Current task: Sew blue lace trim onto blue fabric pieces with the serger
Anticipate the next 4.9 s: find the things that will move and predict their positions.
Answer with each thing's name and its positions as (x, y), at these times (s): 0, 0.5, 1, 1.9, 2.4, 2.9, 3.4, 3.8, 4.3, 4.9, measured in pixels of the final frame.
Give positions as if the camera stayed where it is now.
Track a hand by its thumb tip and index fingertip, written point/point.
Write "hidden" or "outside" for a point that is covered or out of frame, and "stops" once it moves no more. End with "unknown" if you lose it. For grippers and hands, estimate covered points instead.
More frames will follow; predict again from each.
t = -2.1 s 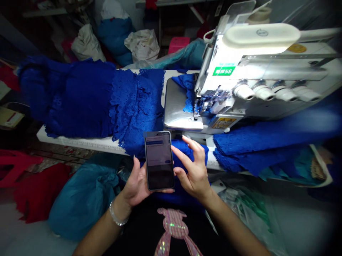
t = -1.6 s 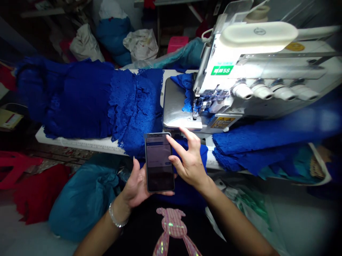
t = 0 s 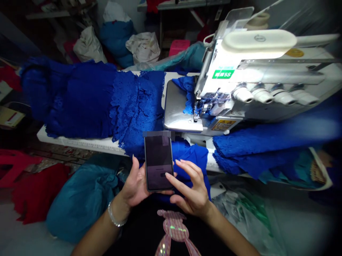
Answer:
left hand: (136, 156)/(161, 152) (136, 155)/(164, 156) (136, 157)/(163, 156) stops
right hand: (172, 201)/(167, 176) (176, 202)/(170, 173) (181, 185)/(176, 158) (178, 160)/(178, 132) (178, 164)/(175, 142) (177, 167)/(173, 145) (176, 167)/(172, 145) (173, 165)/(170, 145) (173, 166)/(172, 141) (172, 165)/(170, 143)

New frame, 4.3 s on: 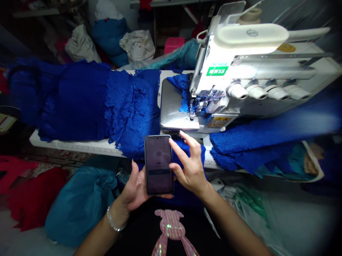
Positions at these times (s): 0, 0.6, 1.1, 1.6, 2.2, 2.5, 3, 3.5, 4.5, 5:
right hand: (170, 166)/(169, 140) (169, 165)/(167, 143) (171, 165)/(169, 142) (168, 167)/(165, 145) (174, 170)/(169, 146) (173, 179)/(167, 157) (164, 177)/(161, 154) (174, 188)/(167, 160) (175, 196)/(169, 165) (173, 173)/(171, 145)

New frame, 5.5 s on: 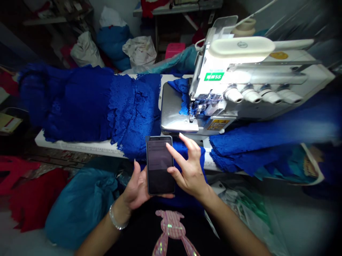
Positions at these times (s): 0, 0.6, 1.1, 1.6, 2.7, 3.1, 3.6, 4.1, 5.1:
right hand: (168, 169)/(167, 146) (175, 184)/(171, 163) (178, 186)/(173, 163) (178, 182)/(173, 161) (178, 173)/(178, 154) (172, 170)/(169, 154) stops

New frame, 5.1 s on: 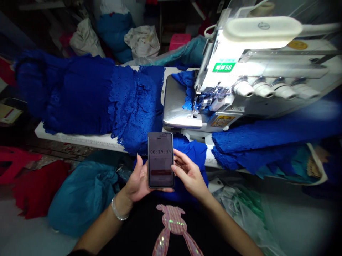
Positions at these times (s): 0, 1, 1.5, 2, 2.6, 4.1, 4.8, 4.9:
black smartphone: (161, 160) (152, 150) (140, 114) (146, 101) stops
plain blue fabric piece: (181, 187) (181, 187) (181, 187) (181, 187) (181, 165) (183, 153) (196, 144) (196, 144)
blue lace strip: (255, 136) (255, 136) (255, 136) (255, 136) (255, 136) (255, 136) (273, 132) (275, 130)
left hand: (139, 153)/(164, 154) (138, 146)/(159, 147) (125, 107)/(146, 110) (155, 131)/(155, 121) (205, 127)/(207, 126) (187, 129)/(198, 120) (215, 155)/(219, 165) (228, 145)/(236, 166)
right hand: (171, 164)/(169, 149) (178, 159)/(177, 145) (186, 160)/(182, 150) (185, 159)/(181, 149) (187, 158)/(181, 154) (186, 180)/(177, 171) (255, 142)/(247, 140) (258, 145)/(248, 142)

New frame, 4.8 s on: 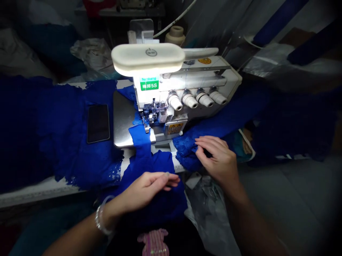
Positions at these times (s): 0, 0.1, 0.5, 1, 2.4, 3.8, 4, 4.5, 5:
plain blue fabric piece: (151, 167) (151, 167) (151, 167) (151, 167) (138, 195) (157, 188) (153, 190) (164, 180) (147, 211)
blue lace strip: (214, 129) (214, 130) (154, 141) (129, 194) (135, 160) (130, 166) (128, 163) (134, 188) (142, 153)
left hand: (169, 173)/(179, 177) (178, 160)/(193, 174) (164, 131)/(175, 130) (134, 155)/(142, 151) (136, 135)/(135, 133) (122, 170)/(125, 175) (118, 172)/(126, 173) (137, 163)/(153, 154) (139, 192)/(155, 182)
right hand: (201, 145)/(195, 145) (203, 149)/(195, 148) (159, 238)/(153, 247) (143, 219)/(153, 227) (146, 167)/(149, 160) (168, 225)/(156, 219) (159, 201)/(155, 188) (136, 255)/(133, 240) (146, 171)/(140, 155)

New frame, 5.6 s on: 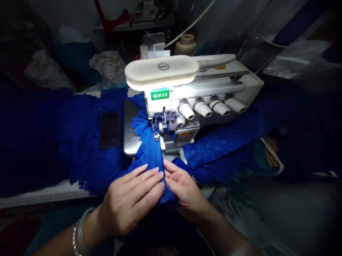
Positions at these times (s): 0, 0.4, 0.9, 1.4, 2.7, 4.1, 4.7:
plain blue fabric piece: (158, 215) (159, 220) (135, 146) (127, 143) (130, 147) (136, 151) (142, 179)
blue lace strip: (153, 155) (152, 154) (151, 151) (152, 150) (156, 168) (156, 180) (153, 151)
left hand: (147, 199)/(164, 187) (152, 205)/(165, 195) (149, 196)/(160, 183) (145, 193)/(161, 184) (165, 233)/(175, 232) (151, 174)/(159, 157) (146, 159)/(157, 157)
right hand: (157, 176)/(148, 161) (160, 173)/(150, 162) (160, 170)/(152, 165) (160, 171)/(155, 165) (176, 229)/(174, 190) (175, 255)/(156, 236) (168, 188)/(157, 182)

